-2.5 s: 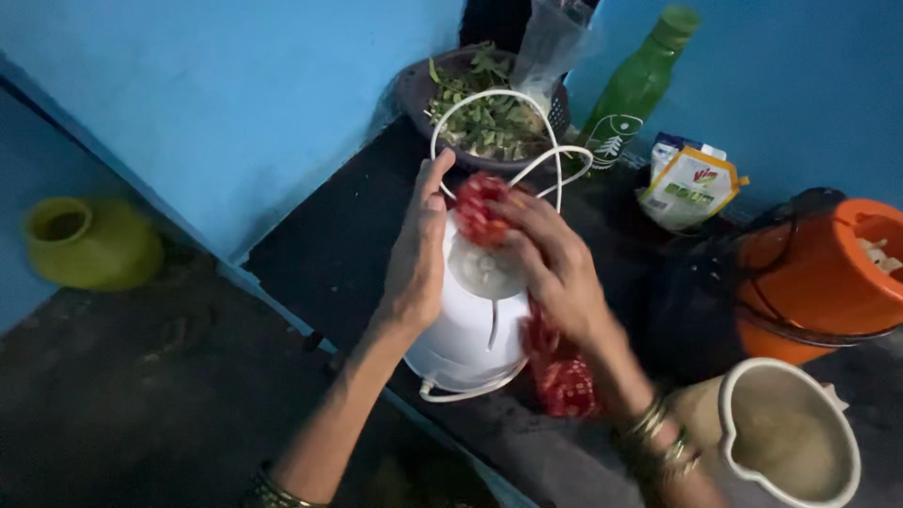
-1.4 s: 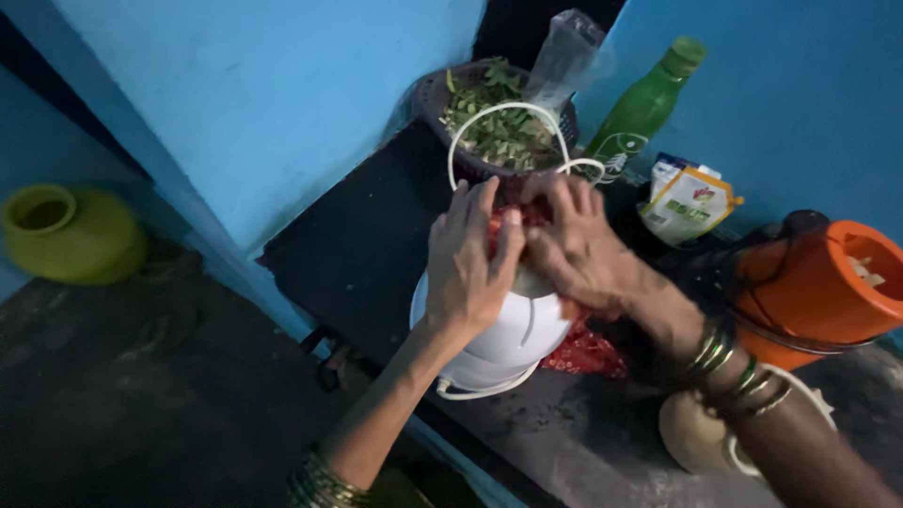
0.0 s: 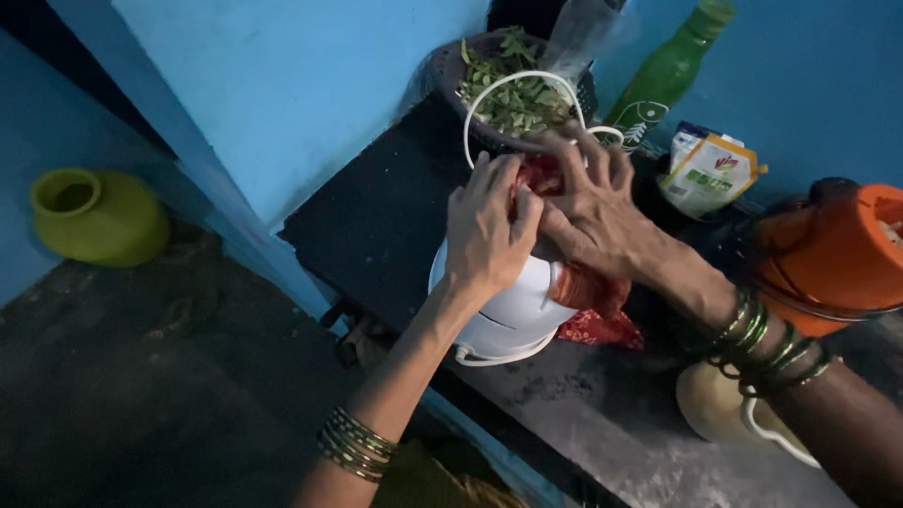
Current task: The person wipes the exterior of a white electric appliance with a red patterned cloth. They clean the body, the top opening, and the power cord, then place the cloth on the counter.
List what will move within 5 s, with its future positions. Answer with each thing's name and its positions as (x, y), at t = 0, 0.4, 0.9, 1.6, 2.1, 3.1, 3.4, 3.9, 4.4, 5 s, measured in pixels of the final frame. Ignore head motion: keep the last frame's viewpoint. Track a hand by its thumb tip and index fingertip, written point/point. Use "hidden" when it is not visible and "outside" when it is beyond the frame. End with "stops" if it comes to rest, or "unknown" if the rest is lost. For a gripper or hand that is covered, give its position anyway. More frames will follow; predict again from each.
red patterned cloth: (586, 289) (579, 210) (591, 280) (566, 233) (580, 313) (574, 264) (541, 281) (565, 294) (588, 311) (588, 371)
left hand: (529, 193)/(516, 158) (527, 197)/(514, 157) (525, 194)/(513, 153) (523, 182)/(496, 141) (540, 172)/(542, 154) (470, 175)/(489, 146) (451, 252)/(454, 213) (490, 244)/(471, 195) (549, 331)/(546, 295) (556, 377)/(568, 374)
right hand: (541, 216)/(523, 200) (530, 289)/(534, 254) (580, 175)/(534, 171) (506, 168)/(488, 179) (566, 191)/(547, 177) (459, 254)/(466, 207) (456, 325)/(448, 286) (553, 311)/(553, 271) (521, 333)/(538, 310) (589, 418)/(587, 374)

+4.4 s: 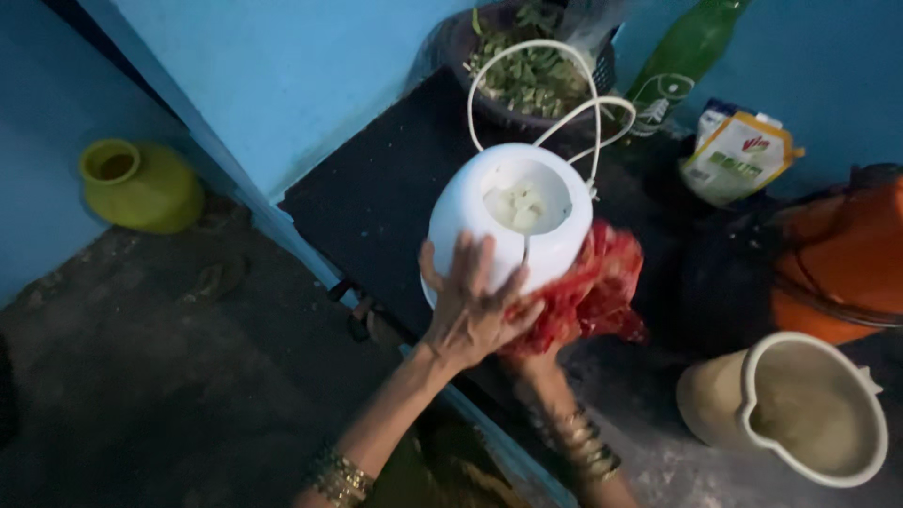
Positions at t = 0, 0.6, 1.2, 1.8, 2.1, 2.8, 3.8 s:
red patterned cloth: (586, 289) (562, 353) (543, 360) (524, 330) (547, 331) (556, 339) (569, 349)
left hand: (533, 309)/(519, 271) (525, 357)/(538, 355) (517, 358)/(521, 284) (546, 249)/(539, 247) (571, 244)/(579, 248) (607, 274)/(608, 255) (624, 303)/(625, 279)
right hand: (514, 310)/(532, 286) (561, 402)/(563, 356) (579, 305)/(588, 300) (556, 322)/(564, 287) (630, 317)/(621, 282) (641, 306)/(642, 284) (671, 257)/(662, 255)

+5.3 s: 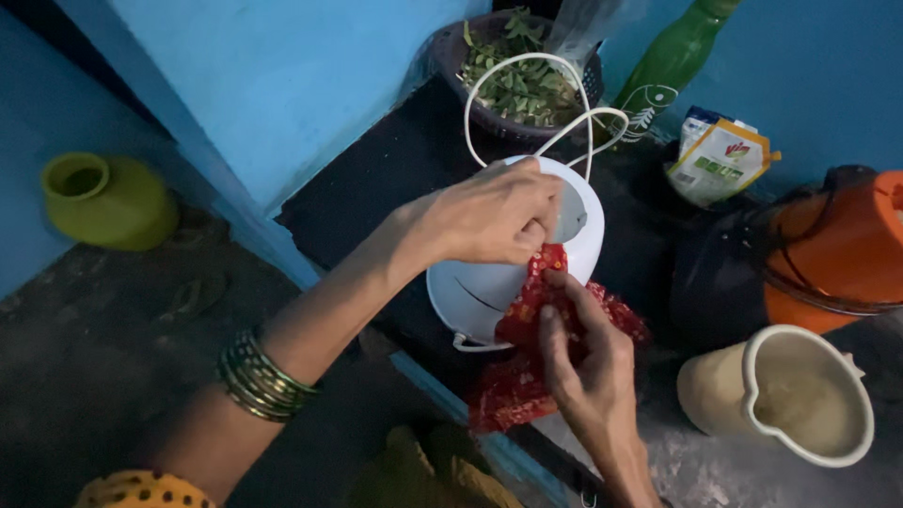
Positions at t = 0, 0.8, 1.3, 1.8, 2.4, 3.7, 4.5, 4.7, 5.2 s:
red patterned cloth: (533, 339) (530, 325) (518, 337) (517, 345) (517, 344) (510, 349) (512, 350) (514, 354) (554, 320)
left hand: (531, 228)/(537, 238) (552, 257)/(532, 247) (550, 243)/(545, 235) (556, 236)/(546, 231) (557, 240)/(542, 237) (542, 263)/(535, 256) (546, 250)/(533, 256) (546, 251)/(533, 257) (526, 236)/(538, 221)
right hand: (547, 314)/(552, 276) (520, 304)/(569, 272) (552, 297)/(549, 264) (542, 280)/(576, 258) (550, 281)/(566, 271) (544, 297)/(552, 289) (541, 306)/(548, 296) (529, 332)/(533, 325) (604, 261)/(621, 246)

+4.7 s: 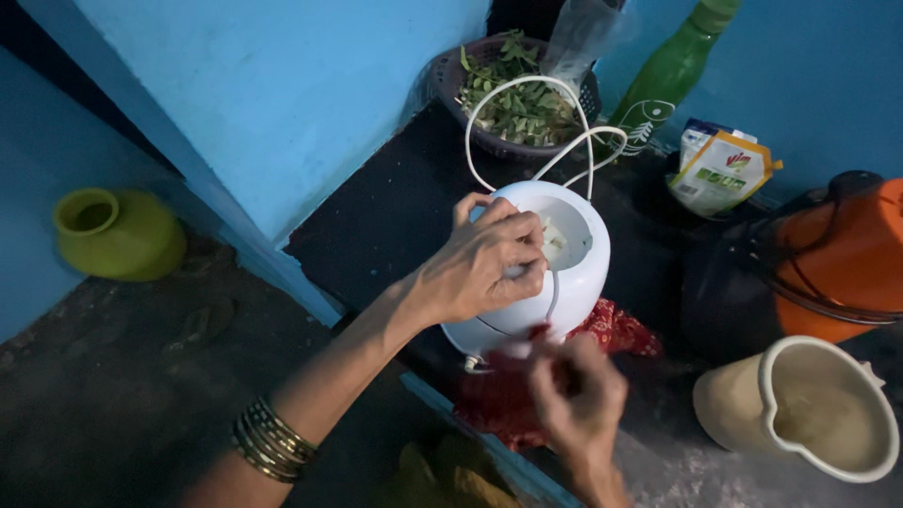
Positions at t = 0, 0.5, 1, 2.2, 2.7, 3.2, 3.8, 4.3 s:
red patterned cloth: (519, 381) (557, 349) (520, 364) (507, 380) (507, 386) (515, 392) (536, 374) (593, 320)
left hand: (545, 279)/(533, 284) (524, 265)/(536, 250) (527, 269)/(541, 262) (558, 273)/(536, 259) (558, 272)/(532, 271) (557, 271)/(539, 265) (533, 207)/(518, 165) (537, 207)/(516, 159)
right hand: (533, 359)/(537, 351) (603, 288)/(619, 272) (539, 296)/(553, 277) (540, 300)/(554, 291) (537, 318)/(545, 314) (546, 364)/(547, 353) (580, 284)/(597, 233) (534, 310)/(547, 253)

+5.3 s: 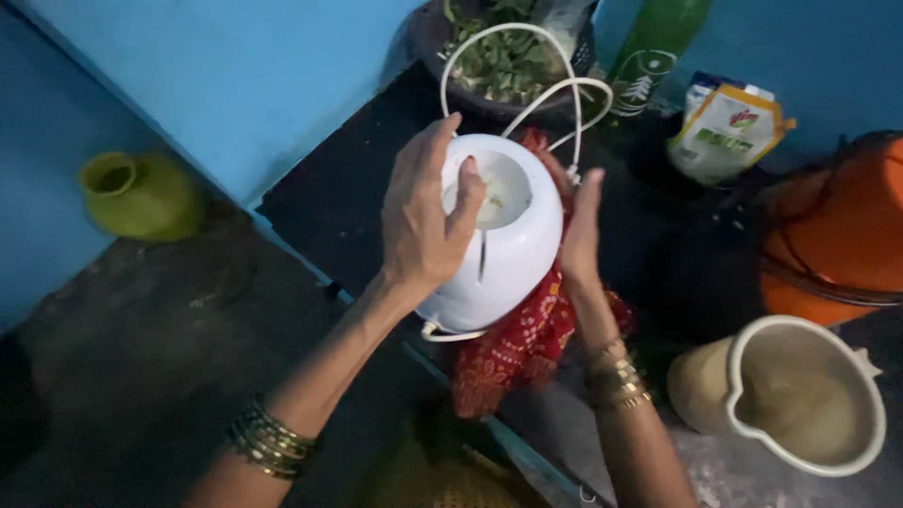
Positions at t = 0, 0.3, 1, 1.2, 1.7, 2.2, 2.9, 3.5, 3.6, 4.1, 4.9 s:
red patterned cloth: (525, 327) (517, 343) (524, 344) (531, 359) (538, 330) (521, 318) (537, 325) (550, 311) (537, 297) (524, 330) (486, 378)
left hand: (472, 170)/(451, 118) (469, 166)/(448, 117) (464, 168)/(451, 118) (463, 167)/(452, 115) (462, 167)/(449, 119) (461, 168)/(445, 120) (463, 170)/(448, 123) (458, 167)/(445, 125) (463, 171)/(449, 128) (468, 171)/(450, 125) (346, 309)/(385, 265)
right hand: (596, 175)/(539, 159) (561, 259)/(536, 237) (579, 253)/(559, 241) (576, 307)/(552, 285) (597, 199)/(548, 164) (534, 221)/(549, 175) (555, 222)/(562, 214) (629, 212)/(634, 189) (568, 134)/(533, 115) (574, 199)/(556, 160) (394, 329)/(352, 291)

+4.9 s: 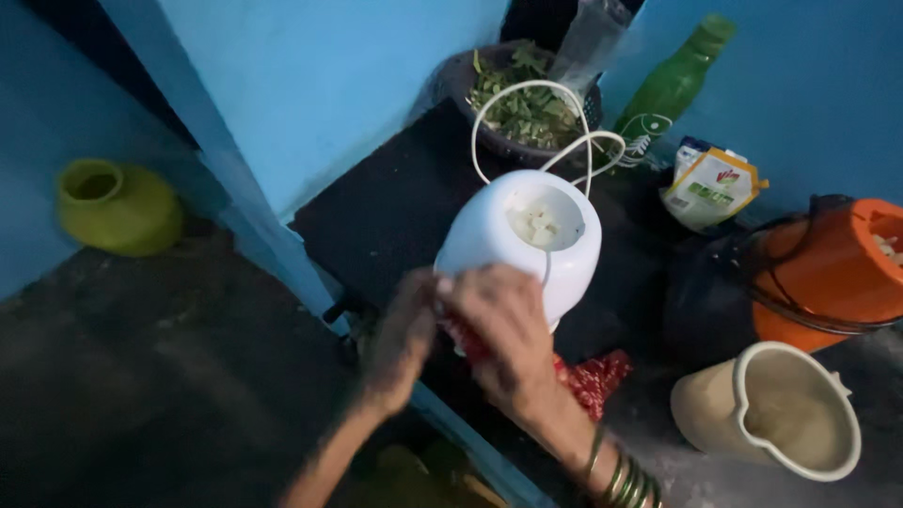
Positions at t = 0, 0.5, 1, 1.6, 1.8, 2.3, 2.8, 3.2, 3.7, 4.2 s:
red patterned cloth: (557, 370) (455, 344) (461, 339) (425, 330) (419, 309) (453, 361) (504, 401) (559, 425) (559, 380) (553, 393)
left hand: (432, 307)/(452, 275) (382, 265)/(382, 247) (506, 173)/(532, 152) (443, 305)/(442, 273) (464, 290)/(455, 250) (437, 296)/(429, 276) (448, 375)/(469, 380) (555, 406)/(569, 395) (469, 362)/(474, 339) (467, 358)/(474, 346)
right hand: (472, 327)/(453, 287) (487, 336)/(470, 310) (542, 226)/(551, 186) (548, 218)/(547, 193) (546, 221)/(544, 195) (563, 217)/(556, 189) (580, 281)/(592, 250) (572, 422)/(565, 392) (483, 377)/(479, 340) (500, 378)/(491, 342)

